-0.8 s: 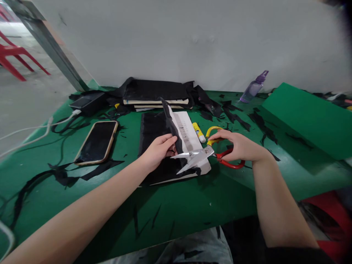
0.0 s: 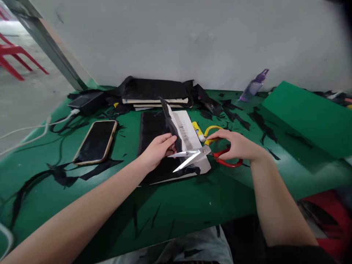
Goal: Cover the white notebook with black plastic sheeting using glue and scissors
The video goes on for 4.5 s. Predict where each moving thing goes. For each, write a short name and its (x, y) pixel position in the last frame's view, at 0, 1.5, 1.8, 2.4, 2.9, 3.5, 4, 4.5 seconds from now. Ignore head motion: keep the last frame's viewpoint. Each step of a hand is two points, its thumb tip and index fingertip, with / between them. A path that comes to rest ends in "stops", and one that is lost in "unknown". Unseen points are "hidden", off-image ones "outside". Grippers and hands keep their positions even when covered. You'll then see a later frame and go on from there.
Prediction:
scissors with red and yellow handles: (207, 150) (206, 150) (207, 148) (229, 124) (226, 130) (232, 130) stops
black plastic sheet: (159, 133) (159, 133) (159, 133) (159, 132) (159, 132) (166, 132) (171, 137) (171, 138)
white notebook: (188, 142) (189, 142) (189, 141) (191, 145) (193, 145) (194, 140) (188, 174) (201, 166)
left hand: (178, 138)/(179, 142) (178, 137)/(178, 143) (179, 137)/(176, 144) (179, 137)/(179, 143) (179, 137)/(178, 143) (177, 134)/(181, 142) (185, 146)/(188, 150) (192, 160)/(198, 161)
right hand: (219, 156)/(208, 140) (217, 154)/(208, 141) (218, 152)/(210, 139) (229, 131)/(238, 128) (228, 133)/(239, 129) (194, 152)/(191, 148) (200, 133)/(198, 147) (199, 145)/(204, 149)

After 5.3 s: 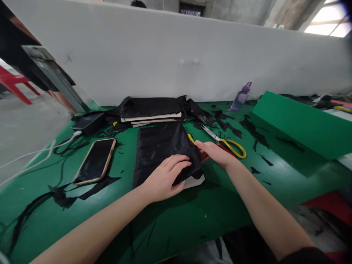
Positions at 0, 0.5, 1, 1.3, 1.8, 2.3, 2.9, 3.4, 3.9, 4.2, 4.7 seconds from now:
left hand: (182, 179)/(192, 165) (180, 173)/(187, 160) (176, 164)/(180, 157) (177, 167)/(180, 152) (172, 170)/(182, 150) (172, 171)/(180, 151) (173, 171)/(179, 152) (175, 173)/(183, 153) stops
right hand: (194, 143)/(196, 157) (197, 159)/(202, 158) (197, 156)/(198, 158) (195, 159)/(196, 156) (190, 161)/(188, 159) (190, 157)/(186, 153) (194, 154)/(193, 155) (190, 158)/(185, 156) (190, 158)/(190, 158) (190, 159)/(191, 159) (189, 165)/(187, 154)

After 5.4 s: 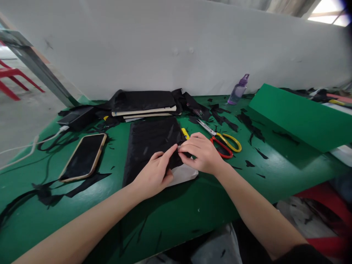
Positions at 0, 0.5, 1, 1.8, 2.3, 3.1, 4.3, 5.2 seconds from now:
black plastic sheet: (156, 146) (156, 148) (154, 148) (154, 149) (156, 148) (158, 150) (157, 153) (157, 154)
left hand: (167, 170)/(176, 145) (169, 170)/(174, 145) (173, 167)/(174, 150) (176, 168)/(178, 159) (179, 168)/(183, 160) (179, 173)/(192, 164) (184, 179)/(194, 170) (184, 180)/(194, 170)
right hand: (183, 153)/(180, 154) (181, 153)/(181, 152) (182, 152)/(184, 153) (186, 162)/(191, 160) (195, 164)/(195, 160) (203, 164)/(196, 166) (190, 152)/(192, 153) (191, 154)/(196, 161)

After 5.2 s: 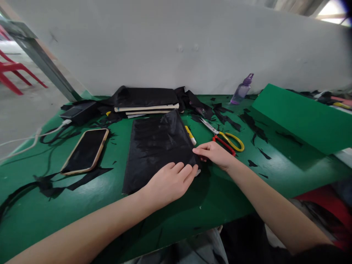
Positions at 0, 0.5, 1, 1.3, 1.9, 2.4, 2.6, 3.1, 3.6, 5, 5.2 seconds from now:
black plastic sheet: (160, 150) (160, 149) (160, 147) (160, 141) (158, 143) stops
left hand: (187, 176)/(197, 167) (188, 177)/(198, 169) (189, 167)/(195, 161) (196, 146)/(197, 150) (201, 140)/(203, 141) (198, 136)/(189, 149) (197, 136)/(188, 149) (197, 134)/(187, 149) (197, 133)/(187, 148) (195, 130)/(186, 148) (194, 130)/(186, 148)
right hand: (194, 150)/(199, 158) (194, 153)/(200, 158) (194, 159)/(196, 157) (194, 160)/(196, 157) (203, 147)/(198, 145) (196, 163)/(190, 153) (195, 161)/(190, 154) (195, 162)/(192, 162) (194, 156)/(191, 157) (194, 169)/(191, 160) (197, 160)/(192, 158)

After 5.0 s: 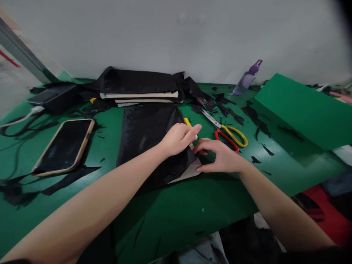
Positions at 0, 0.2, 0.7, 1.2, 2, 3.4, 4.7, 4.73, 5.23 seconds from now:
scissors with red and yellow handles: (221, 127) (221, 127) (221, 127) (221, 127) (220, 127) (252, 125) (231, 143) (230, 142) (222, 141)
left hand: (201, 125)/(189, 145) (200, 125)/(189, 146) (197, 123)/(187, 144) (198, 123)/(187, 144) (198, 127)/(188, 146) (192, 115)/(183, 137) (194, 120)/(185, 137) stops
right hand: (198, 169)/(194, 158) (201, 158)/(195, 156) (202, 156)/(197, 156) (201, 149)/(200, 151) (223, 134)/(228, 131) (248, 139)/(269, 115) (245, 143)/(241, 130) (244, 143)/(240, 130) (249, 131)/(247, 130)

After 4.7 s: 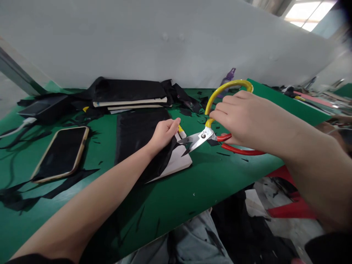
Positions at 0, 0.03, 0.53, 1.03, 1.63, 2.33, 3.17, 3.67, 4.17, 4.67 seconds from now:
scissors with red and yellow handles: (207, 134) (207, 134) (202, 133) (204, 132) (208, 131) (221, 121) (212, 129) stops
left hand: (180, 119)/(174, 135) (181, 120)/(174, 135) (181, 120)/(174, 134) (180, 119)/(175, 135) (179, 118)/(173, 135) (174, 113)/(170, 132) stops
right hand: (215, 133)/(213, 124) (215, 133)/(213, 124) (219, 124)/(217, 123) (222, 127)/(225, 124) (228, 128)/(233, 125) (228, 126)/(237, 128) (183, 150)/(179, 149) (188, 116)/(183, 118) (171, 134)/(169, 129) (170, 143)/(171, 140)

